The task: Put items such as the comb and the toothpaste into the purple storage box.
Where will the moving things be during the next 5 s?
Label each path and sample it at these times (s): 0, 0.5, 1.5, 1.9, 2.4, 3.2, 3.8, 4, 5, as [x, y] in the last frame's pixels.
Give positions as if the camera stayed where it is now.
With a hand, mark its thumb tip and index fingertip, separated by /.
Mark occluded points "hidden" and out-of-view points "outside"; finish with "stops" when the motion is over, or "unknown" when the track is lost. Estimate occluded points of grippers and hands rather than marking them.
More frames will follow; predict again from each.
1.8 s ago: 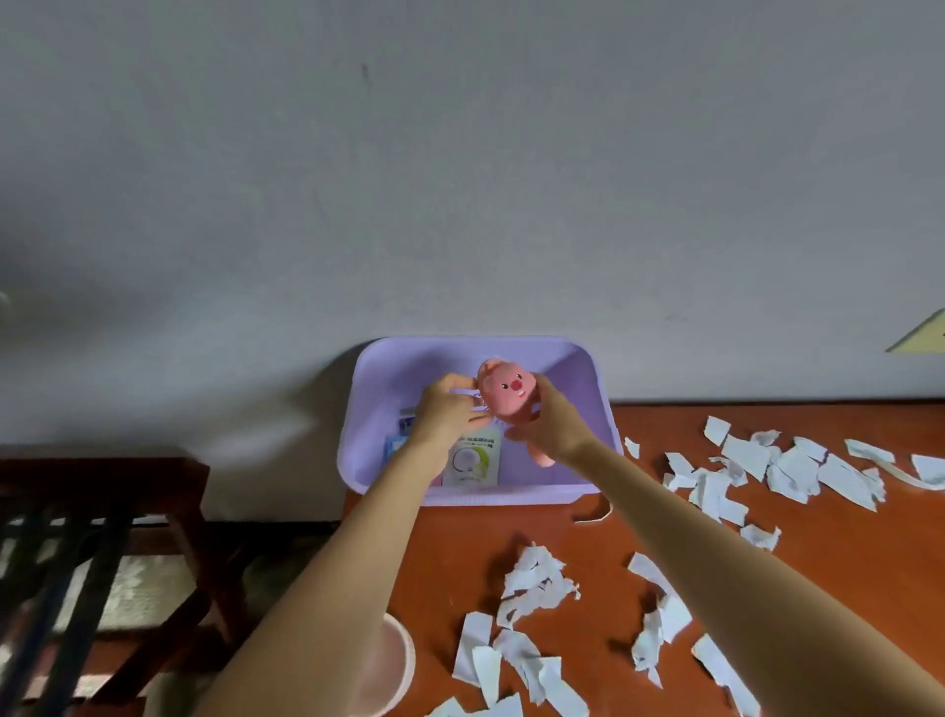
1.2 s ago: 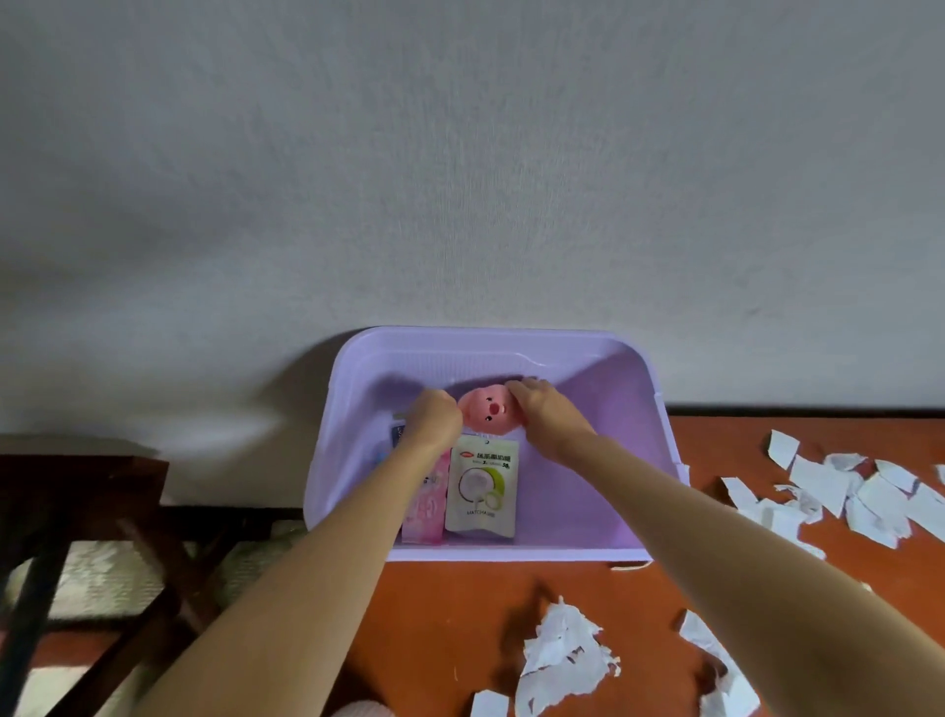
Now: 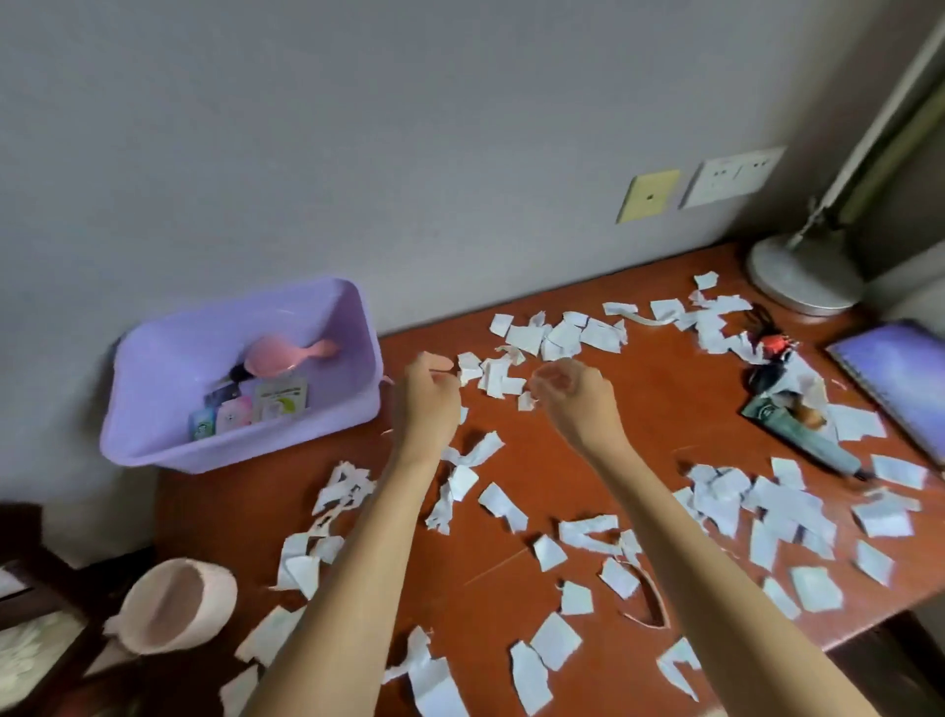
green and silver tube: [800, 433] [890, 429] [837, 403] [839, 389] [822, 380] [823, 360] [797, 380] [726, 379] [162, 301]
bunch of keys with red charm: [772, 359] [772, 359] [772, 359] [772, 359] [776, 364] [800, 317] [738, 325] [685, 322] [321, 330]
left hand: [439, 377]/[451, 362] [791, 452]/[792, 453] [756, 384]/[733, 390] [762, 375]/[752, 380] [755, 366]/[736, 372] [734, 343]/[720, 347] [679, 365]/[669, 358] [618, 361]/[609, 357] [242, 286]/[238, 289]
right hand: [533, 369]/[535, 363] [837, 452]/[822, 438] [850, 378]/[826, 375] [841, 399]/[822, 375] [806, 355]/[800, 335] [814, 274]/[833, 283] [738, 290]/[762, 290] [692, 271]/[702, 283] [341, 333]/[334, 304]

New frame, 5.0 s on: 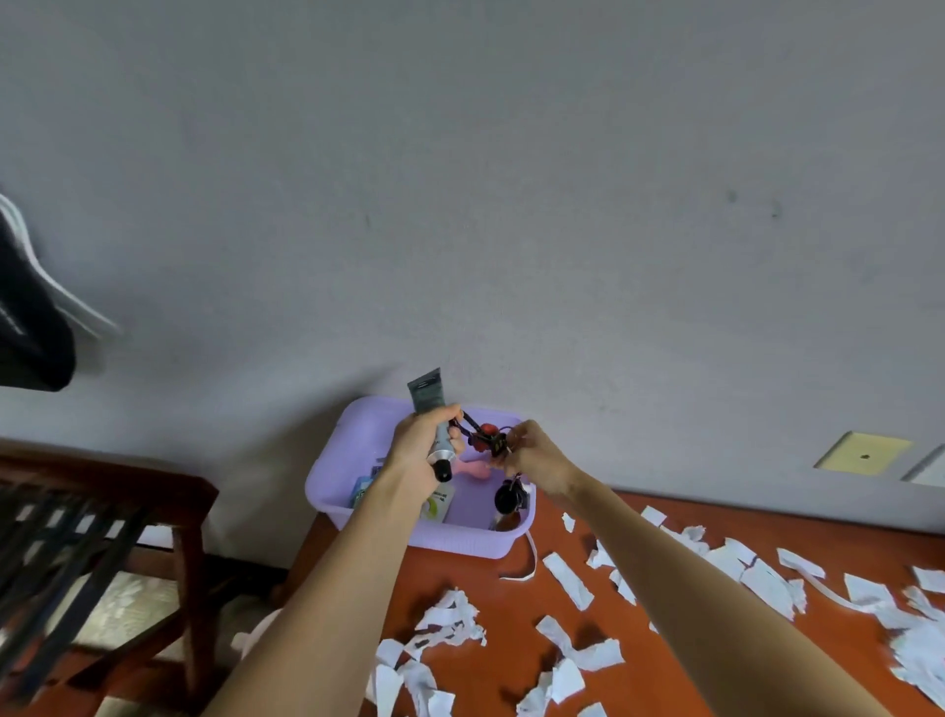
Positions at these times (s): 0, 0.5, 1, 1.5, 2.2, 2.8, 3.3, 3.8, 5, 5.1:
green and silver tube: [434, 423] [390, 436] [406, 464] [400, 467] [403, 468] [409, 478] [415, 466] [416, 511] hidden hidden
bunch of keys with red charm: [499, 466] [490, 457] [479, 476] [476, 496] [478, 505] [471, 504] [477, 518] [488, 505] stops
left hand: [459, 410]/[458, 413] [411, 429]/[410, 430] [420, 458]/[418, 457] [410, 456]/[412, 454] [416, 459]/[416, 457] [421, 469]/[420, 468] [424, 452]/[429, 451] [408, 492]/[405, 489] [423, 578]/[431, 569] [422, 642]/[420, 620]
right hand: [509, 472]/[517, 450] [499, 436]/[516, 450] [478, 438]/[476, 444] [476, 453]/[479, 458] [484, 454]/[484, 464] [461, 499]/[453, 480] [473, 482]/[465, 491] [447, 521]/[453, 518] [502, 615]/[487, 590] [482, 679]/[467, 632]

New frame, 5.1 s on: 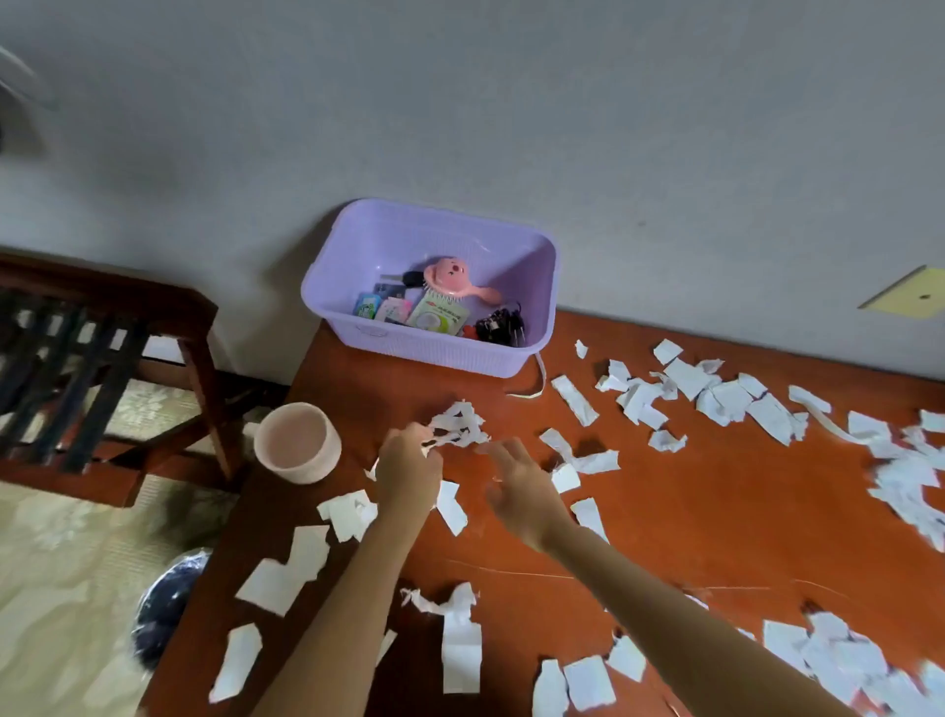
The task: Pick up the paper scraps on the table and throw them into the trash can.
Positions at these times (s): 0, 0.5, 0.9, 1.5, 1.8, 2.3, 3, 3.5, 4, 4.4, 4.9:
crumpled white paper scraps: [459, 424] [433, 439] [453, 476] [436, 504] [444, 495] [502, 509] [464, 556] [359, 555] [4, 617] [144, 615] [156, 614]
small bunch of white paper scraps: hidden [406, 472] [402, 461] [398, 525] [402, 515] [411, 504] [377, 540] [258, 562] outside [88, 611] [179, 608]
left hand: [428, 442]/[426, 424] [403, 470]/[383, 437] [404, 450]/[390, 441] [391, 522]/[378, 515] [396, 513]/[392, 493] [412, 505]/[390, 472] [373, 549]/[356, 522] [252, 574]/[224, 547] outside [72, 618]/[89, 612] [158, 627]/[163, 614]
right hand: [486, 475]/[473, 437] [449, 441]/[441, 412] [461, 478]/[457, 468] [455, 489]/[450, 487] [466, 483]/[464, 484] [513, 499]/[508, 482] [483, 542]/[474, 545] [382, 532]/[365, 520] [69, 601]/[27, 622] [149, 616]/[171, 603] [202, 624]/[220, 609]

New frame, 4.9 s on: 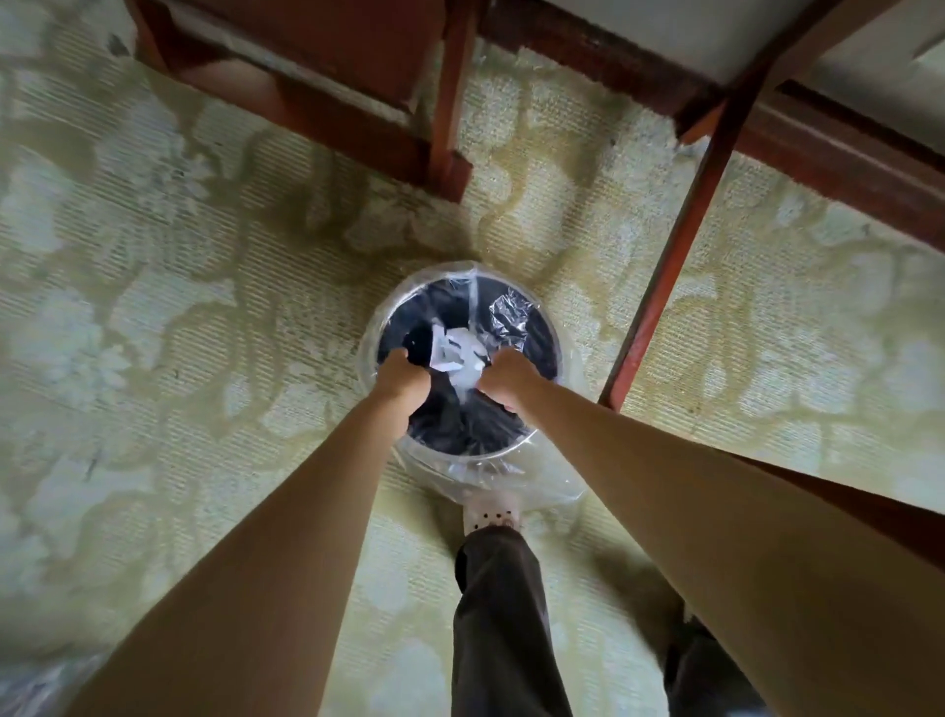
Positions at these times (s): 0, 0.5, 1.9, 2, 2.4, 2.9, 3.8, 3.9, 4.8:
left hand: [420, 370]/[410, 350] [447, 277]/[451, 255] unknown
right hand: [490, 383]/[496, 363] [582, 272]/[556, 247] unknown

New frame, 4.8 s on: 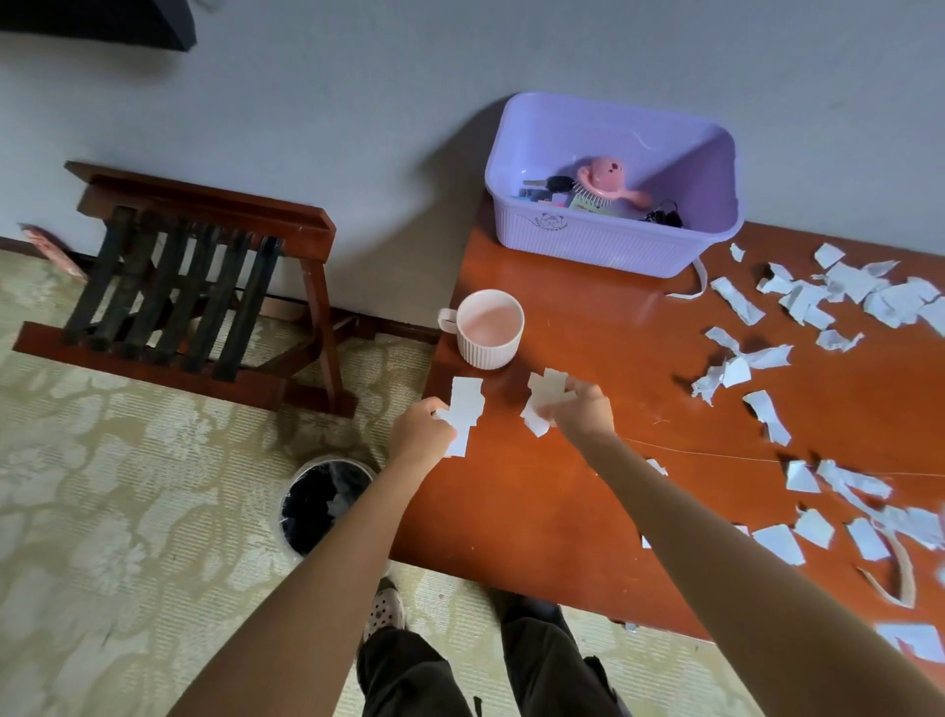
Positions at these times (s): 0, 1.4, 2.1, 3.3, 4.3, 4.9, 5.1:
flat white paper scraps: [462, 415] [313, 505] hidden hidden hidden hidden hidden
bunch of torn white paper pieces: [545, 401] [323, 503] hidden hidden hidden hidden hidden
long twisted white paper scraps: hidden hidden hidden [638, 496] [707, 544] [706, 490] [702, 470]
bunch of square white paper scraps: [764, 547] [764, 547] [764, 547] [764, 547] [766, 542] [792, 542] [792, 531]
left hand: [442, 426]/[447, 410] [302, 522]/[303, 522] [241, 430]/[255, 424] [665, 517]/[663, 489] [750, 558]/[730, 506] [758, 483]/[734, 466] [749, 461]/[725, 433]
right hand: [543, 410]/[553, 384] [344, 526]/[356, 508] [281, 428]/[282, 425] [691, 513]/[687, 508] [788, 553]/[802, 522] [816, 543]/[831, 550] [823, 534]/[828, 537]

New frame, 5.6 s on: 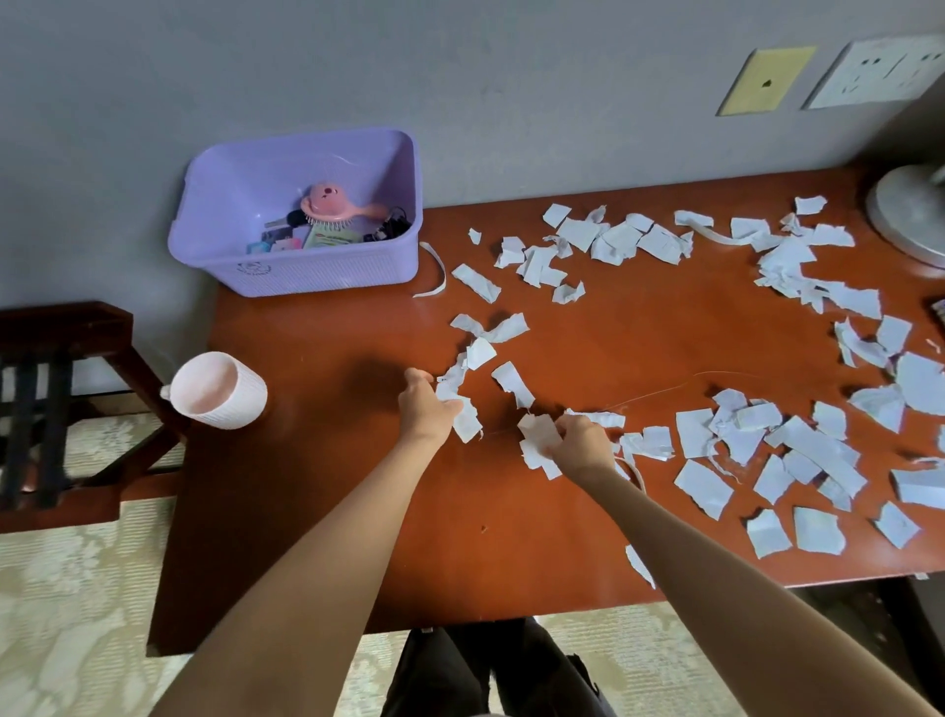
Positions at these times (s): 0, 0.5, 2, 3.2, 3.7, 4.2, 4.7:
long twisted white paper scraps: [461, 409] [463, 381] [409, 377] [19, 633] [179, 606] [170, 601] hidden
bunch of square white paper scraps: [540, 442] [507, 391] [463, 383] [63, 603] [196, 600] [172, 601] hidden
left hand: [456, 400]/[429, 376] [453, 384]/[446, 381] [389, 380]/[386, 372] outside/[1, 648] [164, 622]/[170, 614] [149, 617]/[163, 597] outside
right hand: [552, 435]/[553, 436] [520, 391]/[525, 389] [463, 393]/[473, 378] [58, 614]/[56, 603] [201, 607]/[210, 594] [185, 605]/[196, 585] [61, 552]/[62, 529]

